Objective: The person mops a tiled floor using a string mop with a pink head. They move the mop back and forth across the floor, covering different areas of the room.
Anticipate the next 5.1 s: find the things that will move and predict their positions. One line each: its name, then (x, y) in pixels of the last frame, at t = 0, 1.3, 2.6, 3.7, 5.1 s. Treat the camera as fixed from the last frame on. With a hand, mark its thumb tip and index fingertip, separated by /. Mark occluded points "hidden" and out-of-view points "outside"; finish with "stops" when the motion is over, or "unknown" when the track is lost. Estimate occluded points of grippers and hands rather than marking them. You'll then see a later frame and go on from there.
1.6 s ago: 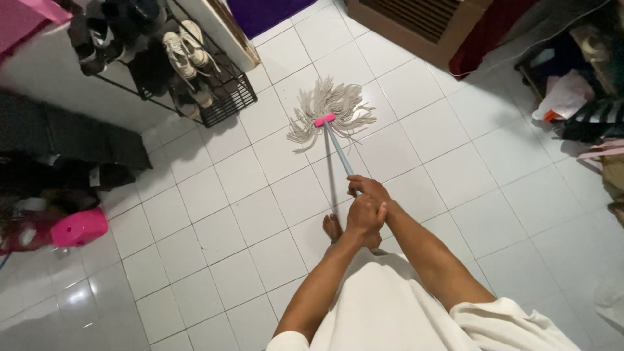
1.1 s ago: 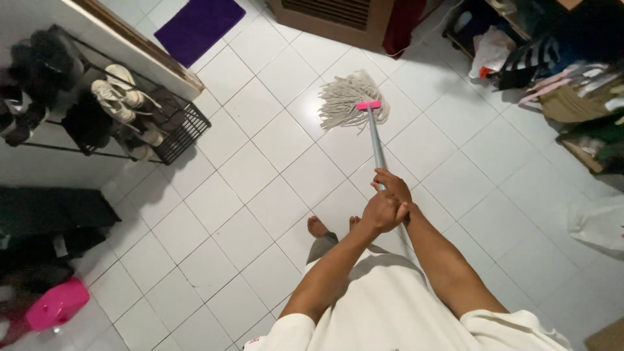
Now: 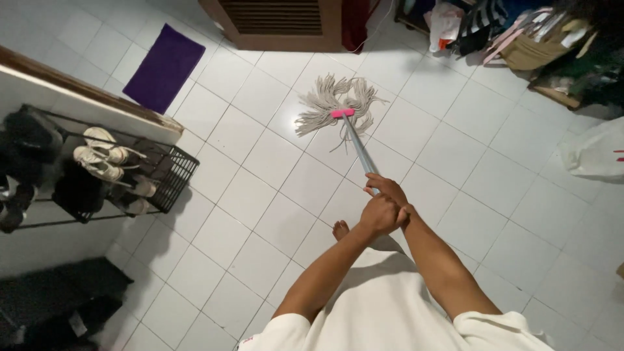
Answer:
string mop with pink head: (343, 114) (524, 161) (477, 187) (527, 228) (462, 203)
left hand: (407, 208)/(391, 220) (480, 260)/(461, 256) (421, 271)/(402, 265) (472, 329)/(453, 318) (441, 317)/(421, 313)
right hand: (364, 190)/(368, 190) (454, 217)/(458, 220) (409, 227)/(409, 231) (457, 274)/(459, 276) (416, 265)/(419, 266)

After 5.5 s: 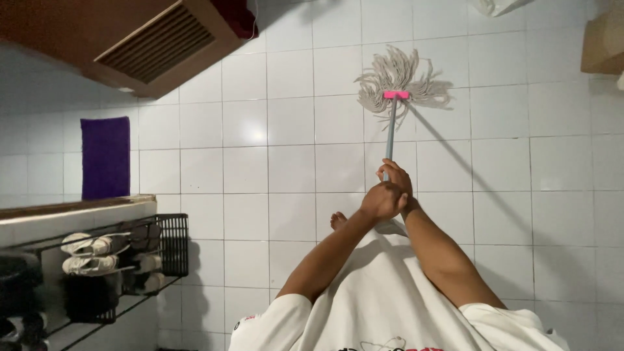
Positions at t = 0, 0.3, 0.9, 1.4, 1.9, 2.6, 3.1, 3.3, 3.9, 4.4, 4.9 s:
string mop with pink head: (396, 96) (315, 108) (227, 164) (286, 108) (235, 176) (226, 257) (229, 242) (220, 275) outside (238, 255) (244, 257)
left hand: (407, 195)/(393, 205) (362, 199)/(354, 211) (324, 207)/(325, 219) (374, 171)/(371, 188) (333, 203)/(342, 215) (332, 223)/(341, 228) (334, 259)/(344, 266) (321, 289)/(332, 292) (315, 307)/(326, 310) (350, 269)/(354, 274) (350, 297)/(359, 305)
right hand: (376, 171)/(380, 172) (328, 184)/(330, 181) (294, 210)/(300, 208) (335, 172)/(340, 171) (307, 216)/(311, 212) (310, 248)/(312, 244) (312, 264)/(315, 260) (305, 290)/(306, 285) (306, 323)/(306, 317) (314, 282)/(317, 278) (329, 286)/(329, 280)

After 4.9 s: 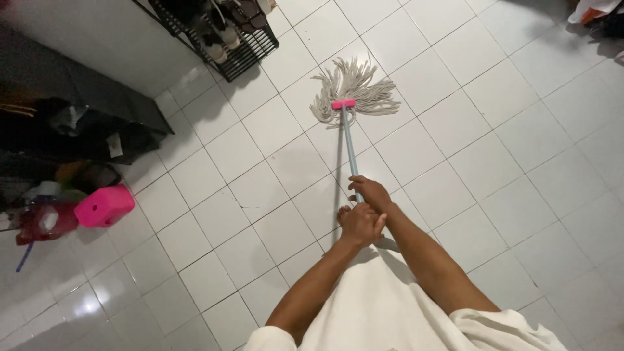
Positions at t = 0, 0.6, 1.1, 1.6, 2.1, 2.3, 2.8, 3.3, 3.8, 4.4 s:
string mop with pink head: (343, 105) (400, 125) (519, 190) (473, 172) (455, 179) (491, 203) (525, 249) (463, 194) (513, 252) (551, 328)
left hand: (386, 215)/(376, 228) (440, 246)/(419, 255) (487, 306)/(456, 302) (457, 293)/(429, 296) (453, 312)/(425, 308) (461, 329)/(434, 318) (454, 331)/(428, 318) (436, 315)/(410, 306) outside/(431, 350) outside
right hand: (356, 198)/(359, 195) (390, 206)/(397, 208) (454, 248)/(456, 252) (429, 238)/(432, 240) (411, 246)/(412, 249) (428, 257)/(428, 261) (439, 269)/(437, 275) (411, 253)/(410, 256) (437, 292)/(436, 295) (448, 313)/(447, 314)

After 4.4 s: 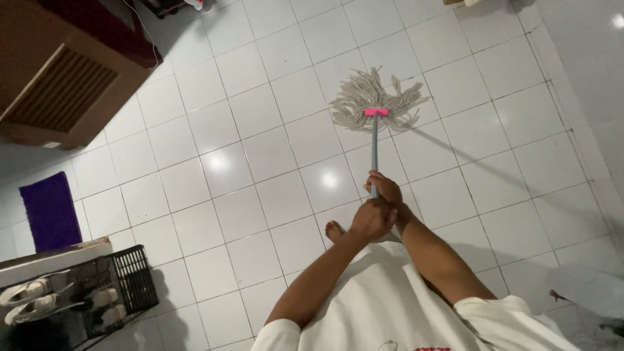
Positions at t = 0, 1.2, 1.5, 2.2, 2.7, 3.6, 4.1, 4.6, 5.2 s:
string mop with pink head: (376, 113) (448, 98) (479, 105) (392, 108) (469, 111) (528, 93) (606, 65) (540, 44) (577, 28)
left hand: (397, 212)/(385, 220) (471, 210)/(450, 216) (470, 202)/(446, 211) (425, 214)/(408, 222) (476, 223)/(454, 227) (499, 207)/(476, 208) (588, 174)/(560, 181) (548, 164)/(525, 171) (600, 141)/(568, 149)
right hand: (364, 187)/(367, 187) (430, 174)/(430, 177) (433, 173)/(434, 176) (380, 187)/(387, 185) (439, 182)/(440, 184) (460, 174)/(467, 179) (532, 148)/(532, 151) (491, 141)/(494, 143) (523, 123)/(522, 127)

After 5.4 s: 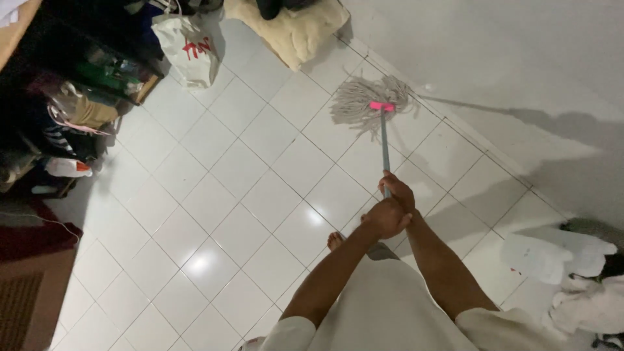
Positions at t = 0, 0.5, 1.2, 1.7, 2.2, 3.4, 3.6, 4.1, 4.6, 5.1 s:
string mop with pink head: (382, 107) (384, 106) (450, 160) (428, 171) (382, 171) (444, 209) (459, 217) (557, 283) (477, 232) (442, 252)
left hand: (412, 213)/(394, 225) (395, 214)/(381, 225) (433, 266)/(408, 270) (391, 268)/(376, 266) (385, 289)/(367, 288) (431, 328)/(410, 326) (465, 350)/(443, 345) outside outside outside
right hand: (377, 189)/(378, 190) (365, 188)/(366, 189) (405, 226)/(407, 229) (374, 230)/(376, 228) (359, 246)/(361, 246) (395, 275)/(399, 275) (422, 284)/(425, 286) (476, 314)/(474, 315) (407, 289)/(409, 289) (399, 310)/(397, 305)

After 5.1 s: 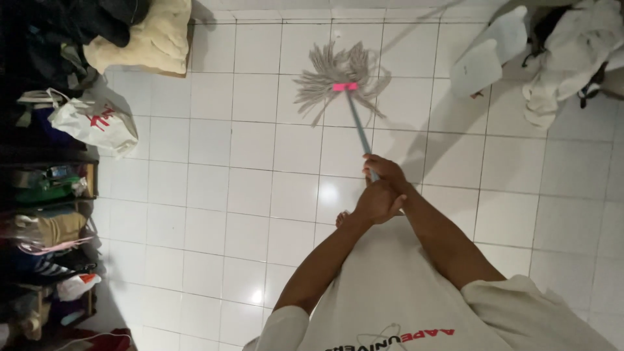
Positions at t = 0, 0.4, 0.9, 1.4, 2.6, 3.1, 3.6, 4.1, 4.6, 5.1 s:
string mop with pink head: (345, 88) (396, 122) (299, 142) (334, 157) (319, 196) (392, 209) (387, 227) (310, 242) (430, 252) (435, 257)
left hand: (404, 195)/(388, 212) (397, 237)/(378, 245) (339, 242)/(331, 256) (391, 265)/(377, 275) (386, 300)/(378, 307) (415, 343)/(397, 338) (375, 342)/(363, 344) (370, 350)/outside outside outside
right hand: (361, 167)/(359, 166) (376, 201)/(379, 194) (311, 218)/(316, 217) (352, 227)/(357, 227) (349, 262)/(353, 260) (386, 275)/(389, 275) (360, 287)/(361, 285) (337, 313)/(343, 310) (412, 309)/(416, 309) (405, 325)/(411, 328)

